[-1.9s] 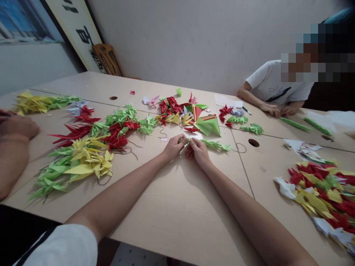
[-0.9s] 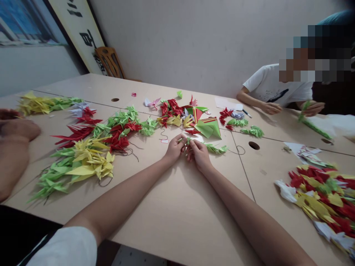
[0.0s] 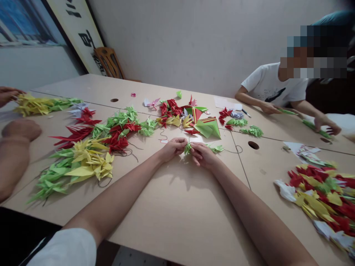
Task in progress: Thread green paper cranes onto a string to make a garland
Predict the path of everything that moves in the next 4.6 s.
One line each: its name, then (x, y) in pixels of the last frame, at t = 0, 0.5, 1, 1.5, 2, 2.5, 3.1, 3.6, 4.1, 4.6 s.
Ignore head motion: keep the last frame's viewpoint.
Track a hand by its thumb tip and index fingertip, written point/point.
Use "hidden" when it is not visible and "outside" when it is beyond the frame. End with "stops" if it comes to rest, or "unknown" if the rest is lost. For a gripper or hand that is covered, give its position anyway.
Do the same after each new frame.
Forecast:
left hand: (189, 143)/(184, 147) (189, 140)/(184, 144) (188, 138)/(183, 143) (189, 142)/(184, 145) (188, 140)/(184, 144) (188, 140)/(183, 145) (190, 143)/(189, 140) (187, 143)/(185, 139) (186, 144)/(185, 140) (188, 146)/(188, 141)
right hand: (191, 144)/(192, 150) (191, 142)/(189, 149) (190, 140)/(188, 146) (191, 144)/(191, 150) (191, 143)/(190, 149) (189, 143)/(189, 149) (188, 142)/(188, 147) (193, 144)/(191, 138) (191, 147)/(190, 137) (194, 145)/(194, 141)

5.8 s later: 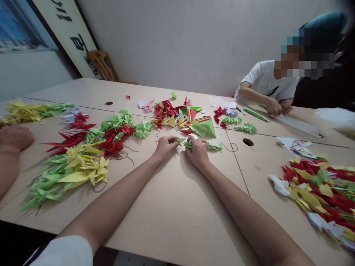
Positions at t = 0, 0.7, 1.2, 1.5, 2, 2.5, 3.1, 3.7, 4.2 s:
left hand: (181, 143)/(180, 139) (176, 139)/(176, 137) (174, 139)/(176, 135) (181, 145)/(183, 142) (185, 145)/(185, 140) (181, 142)/(186, 139) (182, 144)/(186, 134) (179, 142)/(180, 140) (181, 140)/(178, 141)
right hand: (188, 148)/(187, 143) (184, 146)/(184, 143) (187, 147)/(185, 141) (186, 145)/(185, 143) (186, 146)/(184, 142) (185, 144)/(185, 143) (184, 142)/(185, 146) (188, 140)/(185, 142) (185, 141)/(183, 142)

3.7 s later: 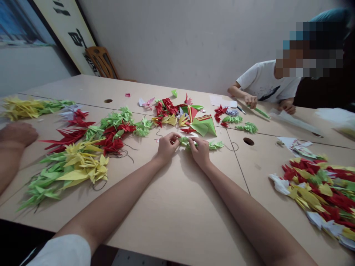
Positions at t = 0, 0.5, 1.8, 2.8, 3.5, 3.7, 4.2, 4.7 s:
left hand: (180, 140)/(181, 138) (182, 139)/(178, 140) (181, 140)/(178, 139) (181, 140)/(181, 140) (184, 142)/(183, 146) stops
right hand: (189, 139)/(186, 140) (186, 139)/(184, 141) (190, 142)/(188, 144) (189, 141)/(187, 142) (188, 143)/(186, 146) stops

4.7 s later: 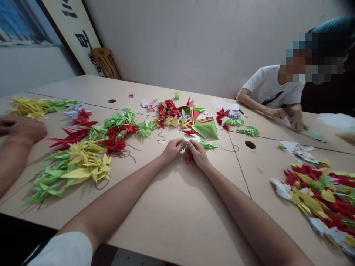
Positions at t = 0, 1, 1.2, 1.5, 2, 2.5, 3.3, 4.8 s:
string of small green paper cranes: (201, 144) (199, 145) (195, 146) (190, 148) (189, 146) (189, 146) (188, 147) (188, 144)
right hand: (187, 142)/(188, 149) (187, 141)/(189, 148) (187, 143)/(190, 150) (188, 143)/(191, 150) (189, 139)/(190, 146) (189, 141)/(191, 146) (189, 142)/(191, 147) (190, 146)/(192, 139)

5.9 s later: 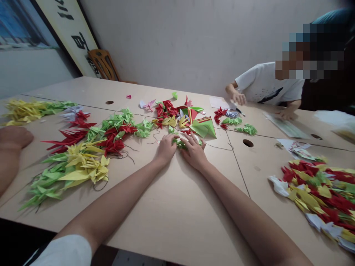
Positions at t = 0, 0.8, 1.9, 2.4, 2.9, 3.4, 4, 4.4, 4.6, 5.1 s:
string of small green paper cranes: (184, 142) (187, 143) (186, 144) (186, 144) (187, 142) (189, 142) (193, 142) stops
left hand: (174, 142)/(179, 138) (179, 145)/(179, 137) (175, 142)/(177, 138) (174, 142)/(178, 139) (174, 139)/(177, 136) (180, 140)/(181, 141) (180, 140)/(179, 140) (183, 141)/(179, 147) (184, 142)/(179, 149) (183, 142)/(181, 146)
right hand: (184, 148)/(180, 140) (185, 144)/(189, 138) (191, 142)/(190, 137) (188, 148)/(184, 142) (186, 146)/(182, 142) (180, 142)/(182, 145) (181, 143)/(183, 147) stops

